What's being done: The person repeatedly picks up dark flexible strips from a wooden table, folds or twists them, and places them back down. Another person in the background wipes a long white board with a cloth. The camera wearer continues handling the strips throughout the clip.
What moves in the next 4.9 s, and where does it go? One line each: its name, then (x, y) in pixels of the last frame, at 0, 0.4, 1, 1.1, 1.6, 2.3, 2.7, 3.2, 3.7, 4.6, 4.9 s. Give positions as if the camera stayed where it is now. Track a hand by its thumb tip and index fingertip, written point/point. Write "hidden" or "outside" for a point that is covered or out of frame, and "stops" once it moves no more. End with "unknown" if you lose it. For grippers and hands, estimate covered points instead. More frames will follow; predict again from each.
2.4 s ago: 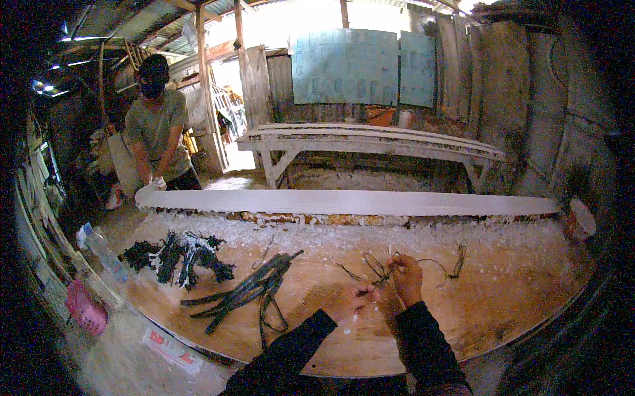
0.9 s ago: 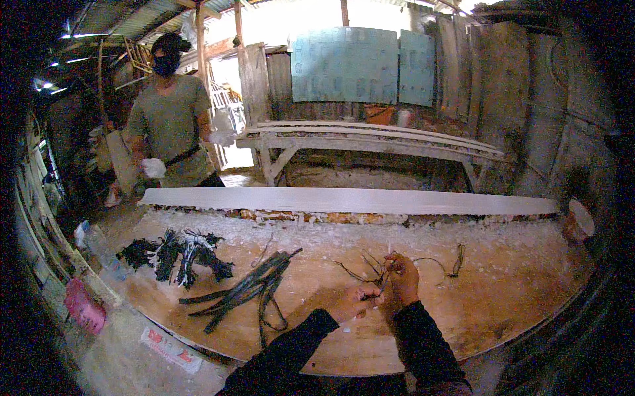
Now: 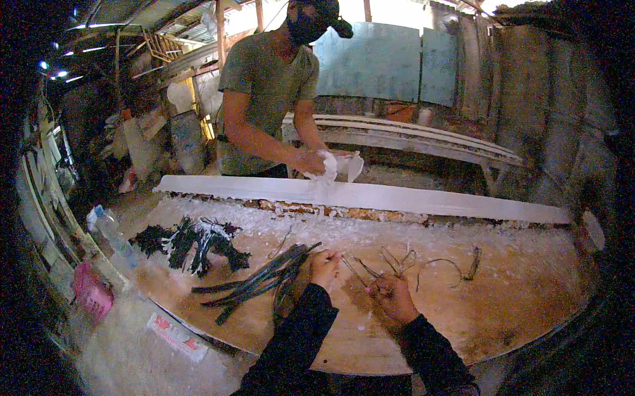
dark flexible strip: hidden hidden (275, 283) (276, 283) (274, 264) (386, 269) stops
thin dark strand: (369, 284) (388, 261) (387, 265) (387, 265) (386, 264) (410, 257) stops
left hand: (342, 254)/(341, 259) (346, 251)/(343, 252) (280, 300)/(275, 297) (282, 294)/(276, 291) (275, 279)/(271, 270) (379, 276)/(378, 270) (375, 272)/(373, 275) (377, 273)/(378, 275) (377, 272)/(378, 275) (373, 269)/(374, 271) (380, 276)/(378, 272)
right hand: (371, 292)/(372, 292) (384, 287)/(384, 285) (399, 274)/(401, 269) (398, 274)/(399, 270) (390, 276)/(390, 273) (390, 273)/(385, 274) (382, 280)/(379, 281) (384, 275)/(387, 275) (385, 276)/(384, 274) (393, 270)/(392, 271) (393, 270)/(392, 272)

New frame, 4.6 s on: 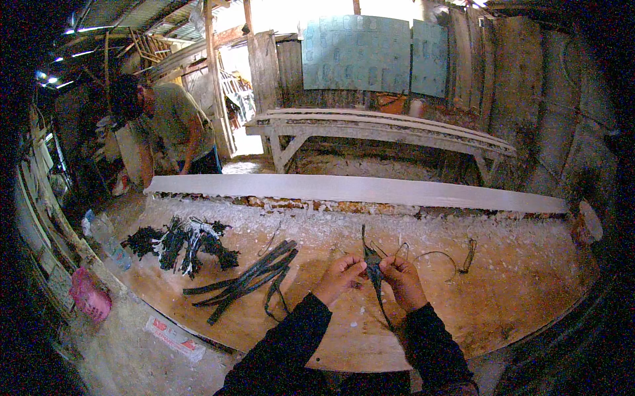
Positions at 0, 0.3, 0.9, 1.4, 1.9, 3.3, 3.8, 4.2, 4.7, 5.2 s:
dark flexible strip: (373, 269) (374, 265) (369, 270) (371, 269) (368, 267) (369, 261) (361, 257) (372, 269) (359, 280) (361, 286)
left hand: (364, 264)/(365, 266) (372, 271)/(370, 267) (367, 267)/(365, 260) (370, 272)/(369, 261) (366, 268)/(366, 259) (367, 273)/(367, 259) (361, 267)/(360, 254) (370, 281)/(371, 259) (358, 262)/(359, 258) (367, 272)/(365, 276)
right hand: (384, 264)/(383, 266) (383, 265)/(383, 266) (375, 273)/(376, 269) (381, 271)/(380, 268) (371, 279)/(373, 271) (373, 278)/(376, 267) (373, 280)/(371, 268) (380, 267)/(377, 264) (364, 293)/(370, 292) (374, 275)/(374, 276)

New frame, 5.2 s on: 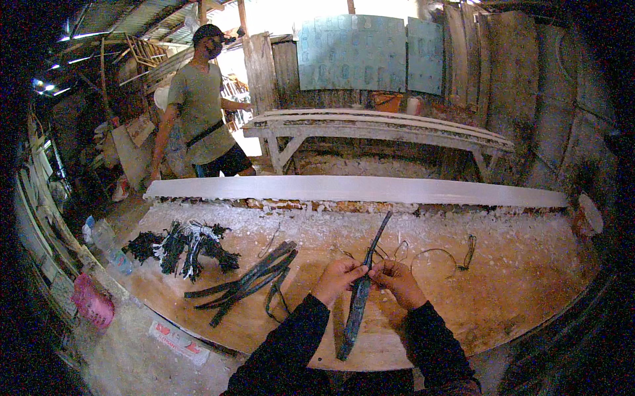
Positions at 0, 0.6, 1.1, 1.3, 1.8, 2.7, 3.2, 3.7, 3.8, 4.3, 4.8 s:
dark flexible strip: (361, 285) (369, 288) (364, 289) (368, 291) (371, 295) (367, 280) stops
right hand: (373, 273)/(373, 274) (381, 263)/(379, 265) (377, 267)/(374, 274) (380, 266)/(378, 271) (388, 260)/(386, 264) (377, 268)/(377, 271) (375, 273)/(375, 274) stops

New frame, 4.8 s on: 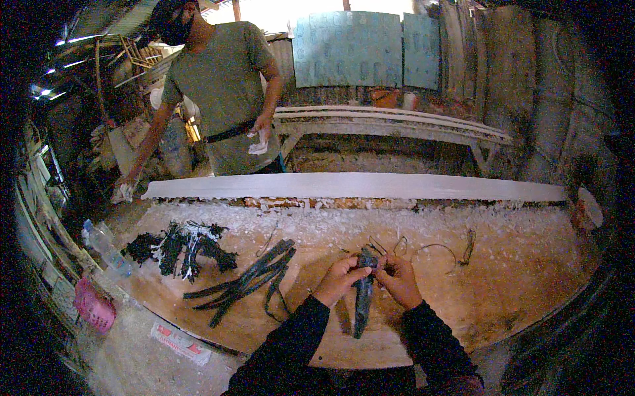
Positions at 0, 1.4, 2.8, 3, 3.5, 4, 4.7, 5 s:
dark flexible strip: (365, 279) (332, 259) (365, 280) (365, 279) (365, 281) (338, 258) (264, 249) (341, 268)
left hand: (370, 272)/(372, 268) (330, 247)/(331, 244) (368, 269)/(365, 264) (369, 270)/(367, 265) (370, 267)/(371, 263) (324, 246)/(332, 241) (247, 230)/(254, 230) (338, 252)/(337, 248)
right hand: (374, 272)/(378, 271) (367, 278)/(369, 278) (374, 271)/(377, 269) (374, 272)/(378, 270) (376, 269)/(376, 269) (370, 284)/(371, 284) (370, 296)/(375, 293) (370, 273)/(373, 278)

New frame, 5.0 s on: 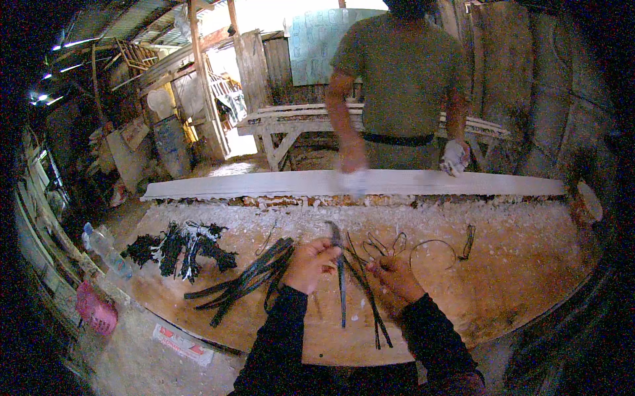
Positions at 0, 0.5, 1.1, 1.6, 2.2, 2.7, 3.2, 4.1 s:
dark flexible strip: (339, 265) (365, 275) (365, 272) (365, 275) (316, 260) (259, 260) (335, 256) (322, 258)
thin dark strip piece: hidden hidden hidden hidden hidden (384, 285) (372, 287) (371, 310)
left hand: (336, 250)/(335, 246) (364, 270)/(362, 259) (365, 266)/(361, 265) (366, 268)/(363, 264) (285, 231)/(291, 233) (225, 230)/(231, 231) (333, 255)/(335, 254) (326, 250)/(330, 254)
right hand: (368, 270)/(372, 275) (371, 265)/(372, 268) (372, 269)/(375, 267) (371, 273)/(376, 269) (369, 277)/(376, 278) (378, 283)/(383, 280) (368, 275)/(367, 270) (385, 260)/(382, 262)

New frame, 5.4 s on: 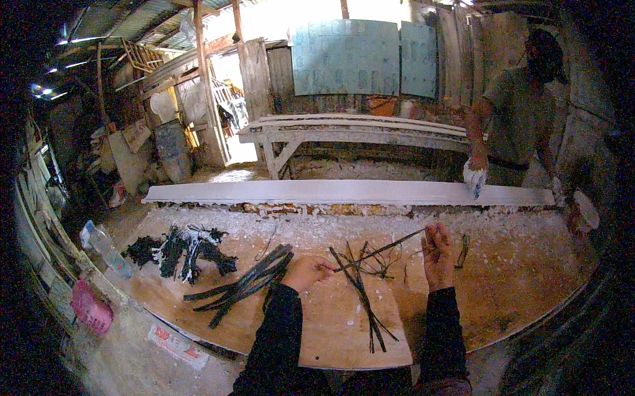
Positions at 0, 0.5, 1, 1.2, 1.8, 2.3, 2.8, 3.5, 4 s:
dark flexible strip: (379, 249) (373, 234) (359, 258) (358, 259) (363, 260) (364, 261) (350, 258) stops
left hand: (330, 273)/(334, 269) (339, 263)/(337, 262) (357, 266)/(359, 267) (359, 268)/(361, 270) (360, 270)/(363, 270) (363, 272)/(365, 268) (354, 264)/(356, 266) stops
right hand: (438, 235)/(439, 224) (435, 236)/(437, 225) (372, 266)/(372, 265) (369, 269)/(369, 269) (367, 271)/(368, 270) (368, 271)/(371, 268) (367, 271)/(369, 268) (364, 275)/(365, 272) (366, 269)/(364, 269)

